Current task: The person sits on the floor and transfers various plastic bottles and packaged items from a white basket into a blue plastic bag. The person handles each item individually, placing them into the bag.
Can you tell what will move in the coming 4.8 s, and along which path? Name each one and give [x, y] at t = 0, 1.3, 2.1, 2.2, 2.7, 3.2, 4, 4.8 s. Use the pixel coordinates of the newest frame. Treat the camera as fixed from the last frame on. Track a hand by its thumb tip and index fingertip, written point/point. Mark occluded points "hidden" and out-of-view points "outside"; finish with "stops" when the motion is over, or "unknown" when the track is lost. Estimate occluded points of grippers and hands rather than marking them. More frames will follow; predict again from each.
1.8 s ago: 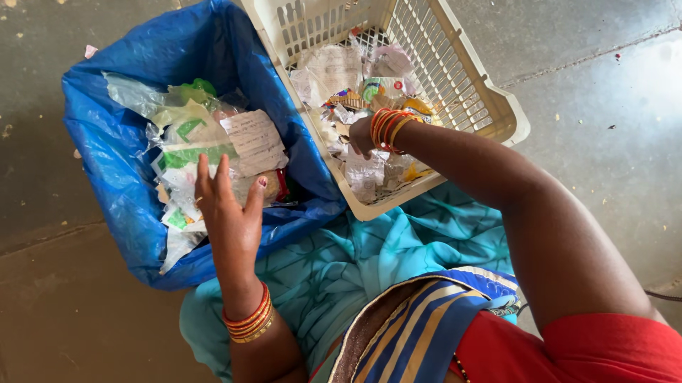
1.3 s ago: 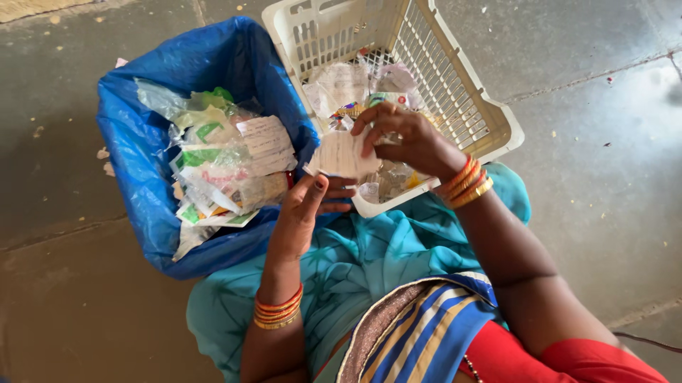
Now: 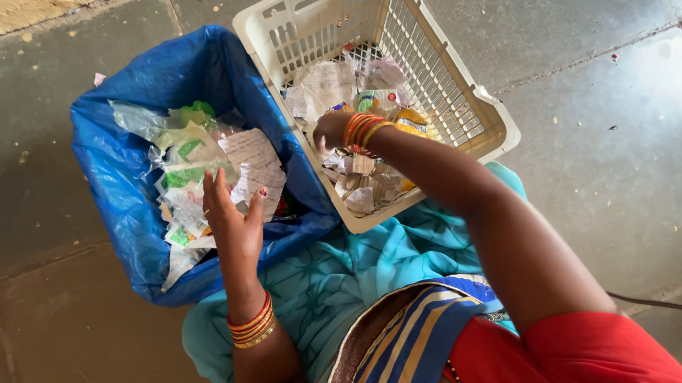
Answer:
yellowish translucent plastic piece: hidden [364, 101] [373, 107] [371, 94] [350, 116] [338, 178] hidden [240, 179]
left hand: [263, 190]/[220, 167] [163, 380]/[159, 377] [177, 327]/[138, 315] [180, 320]/[138, 306] [208, 268]/[166, 229] [332, 185]/[325, 169] [294, 159]/[277, 139] [348, 160]/[337, 134]
right hand: [323, 150]/[314, 150] [392, 97]/[385, 95] [398, 96]/[391, 95] [404, 81]/[395, 81] [378, 95]/[371, 100] [352, 163]/[335, 170] [334, 172]/[317, 153] [379, 114]/[364, 98]

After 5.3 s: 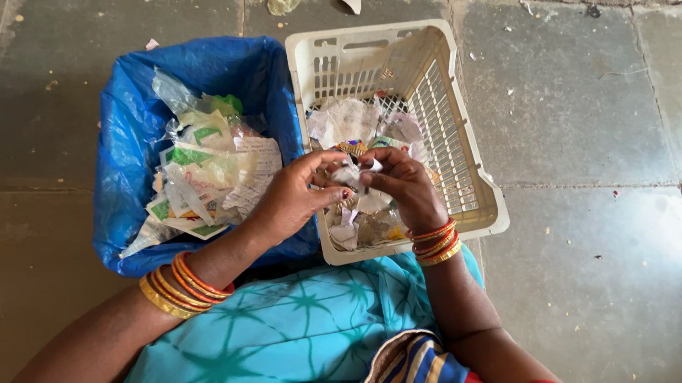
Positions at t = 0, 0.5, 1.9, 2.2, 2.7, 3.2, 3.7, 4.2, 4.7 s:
clear whitish plastic strip: [351, 174] [342, 182] [351, 188] [346, 205] [347, 219] [345, 211] [353, 182] [358, 195] [349, 210]
left hand: [345, 193]/[346, 162] [319, 170]/[326, 166] [340, 200]/[343, 192] [340, 201]/[333, 192] [335, 207]/[330, 205] [342, 210]/[335, 204] [338, 202]/[335, 197] [348, 207]/[342, 198] [330, 197]/[322, 197]
right hand: [368, 177]/[365, 160] [373, 174]/[370, 155] [353, 210]/[352, 204] [349, 205]/[350, 195] [361, 199]/[354, 195] [350, 204]/[353, 196] [374, 200]/[373, 191] [364, 209]/[367, 202] [367, 197]/[367, 186]

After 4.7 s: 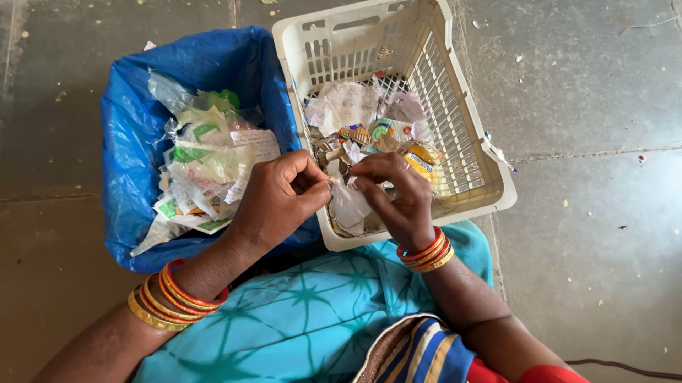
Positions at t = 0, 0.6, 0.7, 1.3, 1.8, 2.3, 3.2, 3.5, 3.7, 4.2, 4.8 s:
clear whitish plastic strip: [345, 199] [338, 200] [337, 200] [346, 195] [352, 193] [343, 194] [343, 185] [344, 193] [349, 192] [339, 198] [321, 198]
left hand: [326, 187]/[318, 188] [333, 191]/[324, 188] [335, 192]/[327, 185] [335, 197]/[323, 193] [343, 188]/[342, 180] [337, 192]/[335, 187] [320, 173]/[315, 172] [337, 178]/[339, 172] [339, 190]/[343, 181] [338, 187]/[342, 185] [338, 170]/[335, 168]
right hand: [362, 185]/[361, 173] [343, 193]/[344, 185] [344, 195]/[345, 186] [364, 192]/[363, 184] [368, 189]/[368, 181] [349, 191]/[347, 180] [368, 202]/[366, 212] [354, 185]/[352, 171] [367, 167]/[364, 160] [357, 166]/[349, 158] [357, 175]/[354, 170]

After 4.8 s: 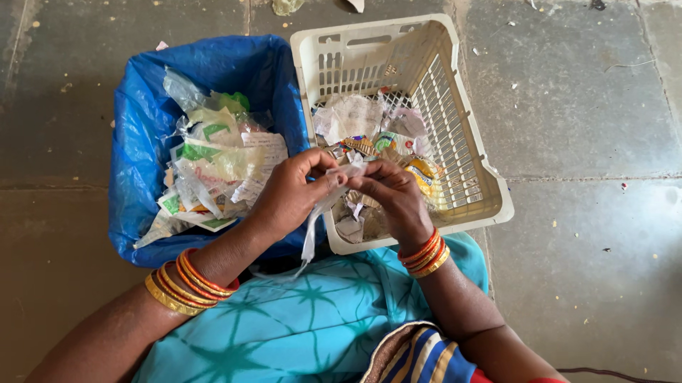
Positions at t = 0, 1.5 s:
clear whitish plastic strip: [323, 202] [341, 169]

